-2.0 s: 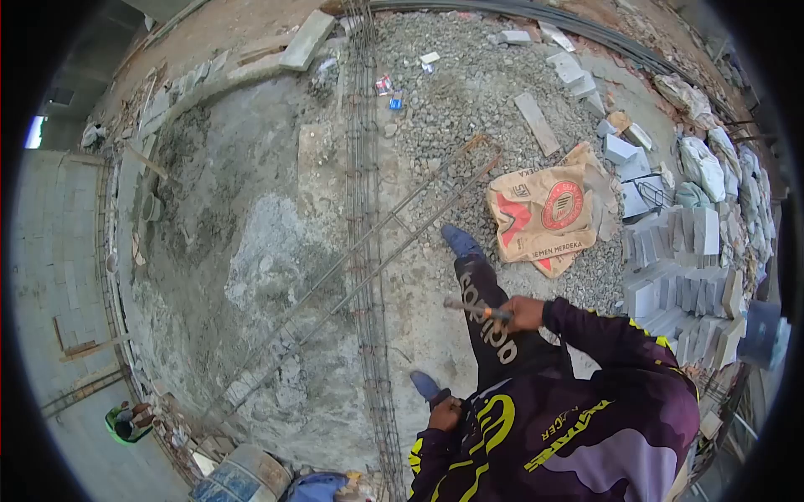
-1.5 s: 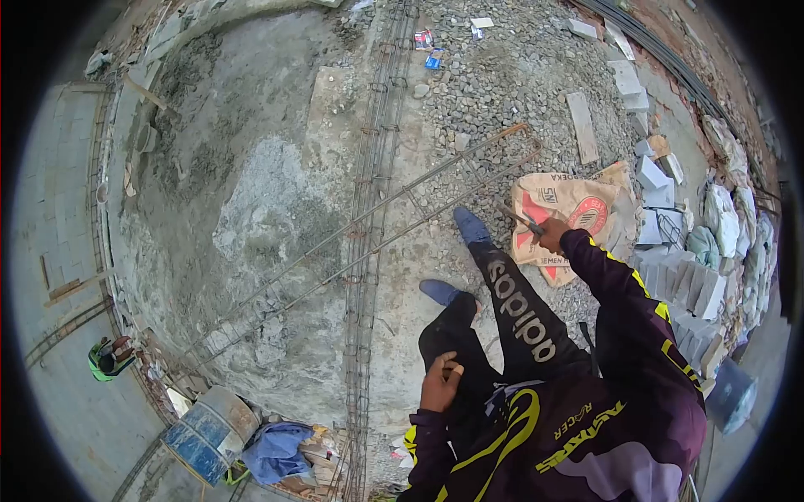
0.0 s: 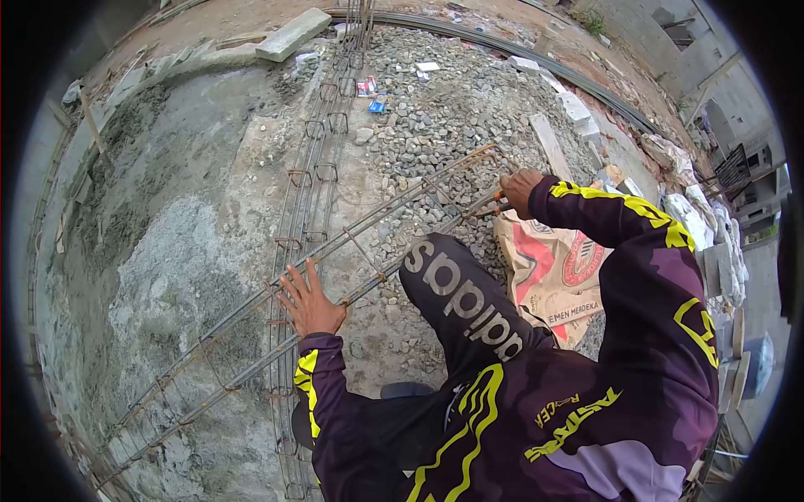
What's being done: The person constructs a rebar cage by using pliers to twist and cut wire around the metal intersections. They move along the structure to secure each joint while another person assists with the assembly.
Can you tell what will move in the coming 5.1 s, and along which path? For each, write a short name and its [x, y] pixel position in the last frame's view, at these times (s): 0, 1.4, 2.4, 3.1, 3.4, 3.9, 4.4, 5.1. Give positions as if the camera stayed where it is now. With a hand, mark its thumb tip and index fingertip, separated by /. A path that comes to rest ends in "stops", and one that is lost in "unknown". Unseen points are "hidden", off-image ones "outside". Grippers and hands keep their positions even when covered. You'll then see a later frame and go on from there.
steel pincer pliers: [492, 206] [485, 253] [467, 251] [477, 232] [473, 231] [481, 230] [483, 236] [483, 238]
rebar cage with rusty hooked end: [295, 297] [357, 250] [361, 247] [378, 236] [376, 231] [371, 236] [379, 238] [378, 249]
left hand: [340, 306]/[307, 259] [345, 303]/[326, 260] [372, 288]/[340, 296] [350, 285]/[327, 299] [352, 283]/[326, 302] [346, 282]/[322, 302] [361, 288]/[336, 302] [360, 288]/[337, 300]
right hand: [523, 204]/[519, 190] [491, 273]/[484, 267] [465, 279]/[465, 253] [471, 253]/[485, 221] [470, 252]/[486, 219] [477, 256]/[495, 221] [485, 264]/[494, 231] [488, 263]/[493, 234]

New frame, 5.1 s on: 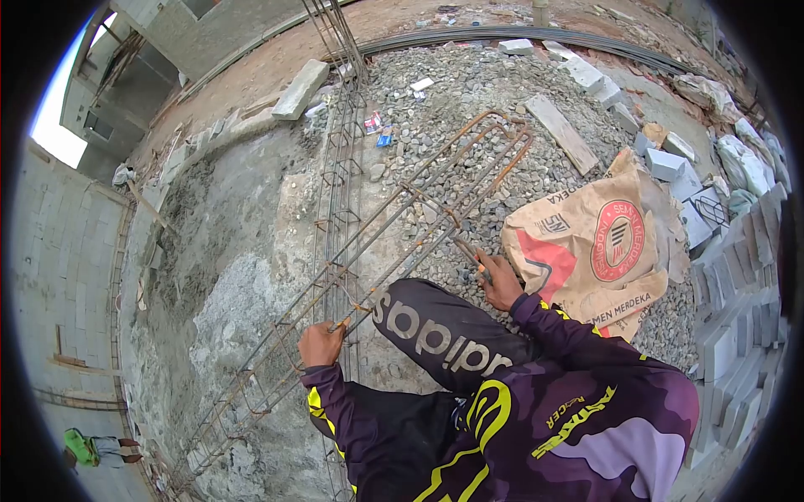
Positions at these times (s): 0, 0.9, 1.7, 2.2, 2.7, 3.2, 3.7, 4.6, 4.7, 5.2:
steel pincer pliers: [471, 256] [477, 262] [483, 267] [490, 273] [472, 265] [421, 293] [450, 272] [482, 264] [481, 262] [474, 258]
rebar cage with rusty hooked end: [342, 291] [348, 288] [344, 292] [343, 286] [344, 292] [332, 302] [291, 333] [344, 295] stops
left hand: [346, 322]/[332, 333] [348, 323]/[333, 332] [348, 323]/[335, 335] [350, 325]/[338, 337] [344, 320]/[334, 328] [337, 316]/[331, 322] [341, 319]/[334, 316] [343, 318]/[337, 323] stops
right hand: [483, 280]/[480, 249] [485, 290]/[479, 265] [498, 282]/[480, 266] [501, 283]/[481, 278] [470, 278]/[469, 286] [420, 262]/[418, 271] [429, 256]/[408, 252] [485, 281]/[477, 271] [485, 277]/[476, 270] [478, 277]/[474, 272]

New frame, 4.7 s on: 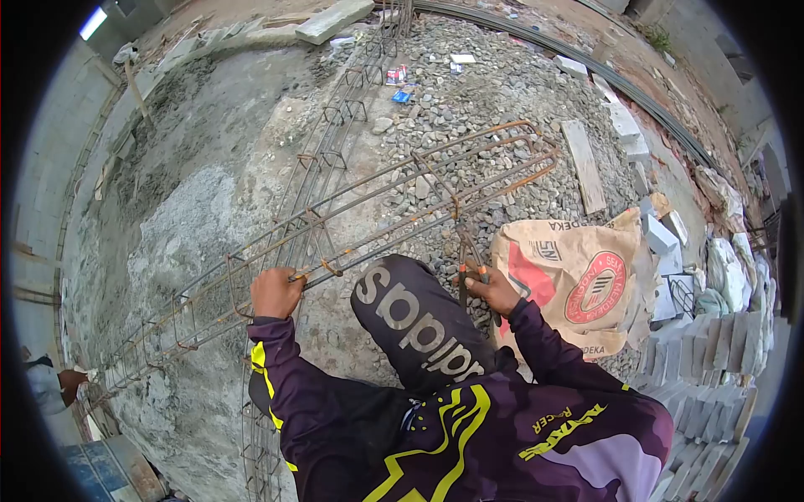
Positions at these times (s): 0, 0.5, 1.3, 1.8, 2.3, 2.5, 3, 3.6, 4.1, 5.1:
steel pincer pliers: [469, 264] [463, 256] [475, 250] hidden hidden hidden hidden hidden [504, 227] [468, 213]
left hand: [304, 277]/[295, 279] [307, 277]/[293, 282] [310, 276]/[294, 284] [323, 269]/[311, 259] [416, 212]/[425, 204] [430, 200]/[443, 200] [440, 232]/[443, 227] [456, 234]/[463, 225] [447, 229]/[450, 214] [449, 220]/[457, 215]
right hand: [468, 281]/[460, 270] [461, 278]/[456, 270] [470, 271]/[468, 266] [483, 266]/[474, 253] [499, 286]/[495, 271] [499, 287]/[495, 272] [498, 289]/[495, 275] [497, 280]/[495, 266] [486, 258]/[485, 245] [456, 221]/[465, 210]

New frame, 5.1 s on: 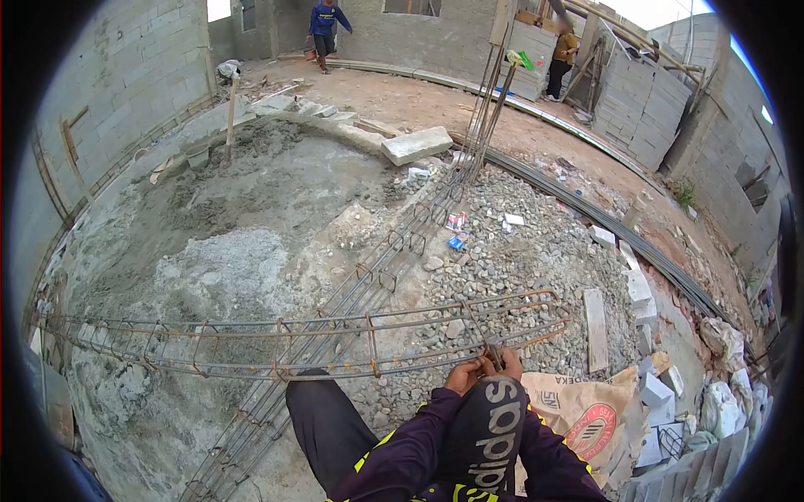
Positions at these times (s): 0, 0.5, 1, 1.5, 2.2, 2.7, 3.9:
steel pincer pliers: [496, 358] [497, 359] [490, 365] [519, 349] [522, 347] [543, 357] [390, 362]
rebar cage with rusty hooked end: [358, 345] [358, 345] [358, 345] [358, 345] [358, 345] [358, 345] [282, 357]
left hand: [476, 361]/[484, 357] [477, 360]/[487, 356] [474, 361]/[486, 359] [480, 360]/[489, 359] [477, 358]/[477, 346] [469, 361]/[476, 353] [348, 363]/[364, 359]
right hand: [485, 362]/[494, 354] [486, 358]/[491, 352] [486, 371]/[492, 360] [500, 351]/[505, 351] [515, 362]/[510, 357] [544, 349]/[524, 331] [416, 364]/[413, 356]

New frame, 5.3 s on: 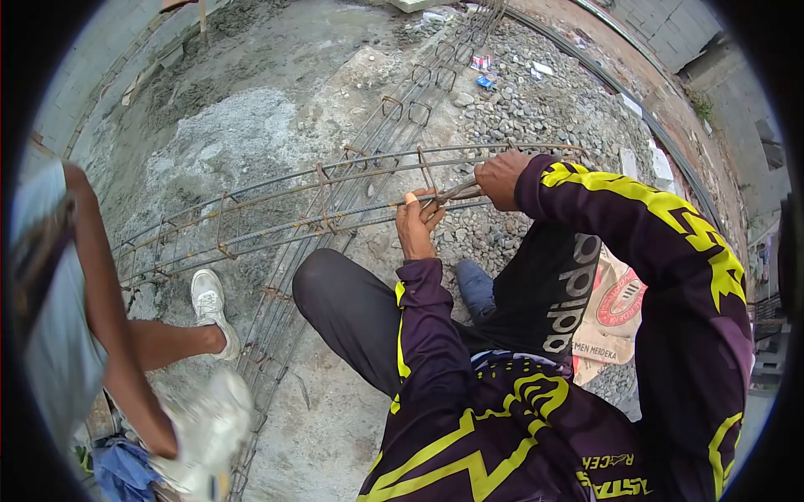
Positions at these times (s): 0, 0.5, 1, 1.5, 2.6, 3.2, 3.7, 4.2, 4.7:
steel pincer pliers: [465, 192] [476, 197] [467, 195] [469, 159] [464, 105] [488, 171] [437, 270] [421, 247] [414, 237]
rebar cage with rusty hooked end: [320, 201] [319, 192] [328, 188] [328, 188] [395, 166] [391, 175] [380, 182] [375, 181] [386, 182]
left hand: [407, 194]/[423, 191] [416, 188]/[424, 180] [424, 190]/[424, 184] [440, 192]/[418, 186] [438, 184]/[428, 184] [442, 189]/[438, 184] [438, 185]/[434, 184] [433, 178]/[431, 175] [431, 178]/[427, 176]
right hand: [496, 189]/[497, 185] [506, 204]/[505, 190] [498, 207]/[498, 204] [495, 174]/[492, 171] [477, 131]/[475, 126] [482, 170]/[479, 177] [430, 269]/[429, 263] [402, 256]/[415, 235] [406, 246]/[427, 225]

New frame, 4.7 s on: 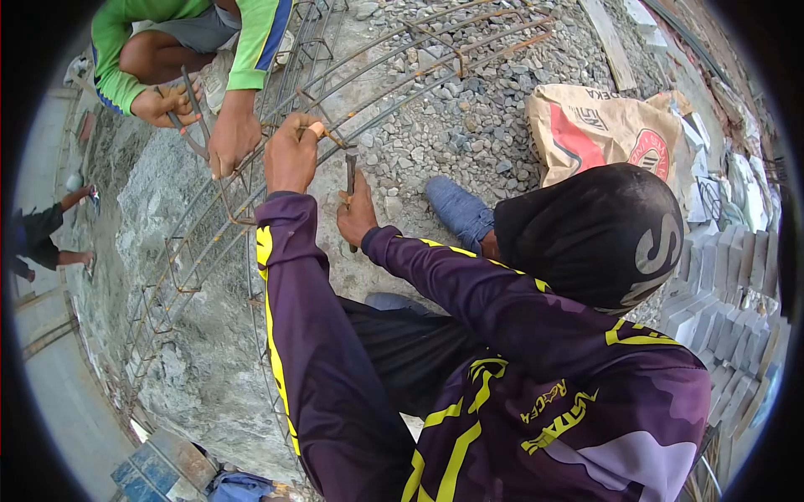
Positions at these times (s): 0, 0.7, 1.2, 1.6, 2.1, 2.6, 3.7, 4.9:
steel pincer pliers: [350, 188] [359, 177] [399, 154] [367, 204] [358, 196] [355, 175] [366, 168] [361, 146]
rebar cage with rusty hooked end: [270, 161] [274, 141] [266, 156] [268, 156] [271, 169] [266, 163] [264, 170] [266, 174]
right hand: [346, 203]/[359, 169] [354, 191]/[365, 187] [410, 179]/[412, 182] [355, 200]/[355, 193] [347, 194]/[352, 183] [351, 190]/[356, 177] [386, 189]/[380, 173] [392, 157]/[409, 146]

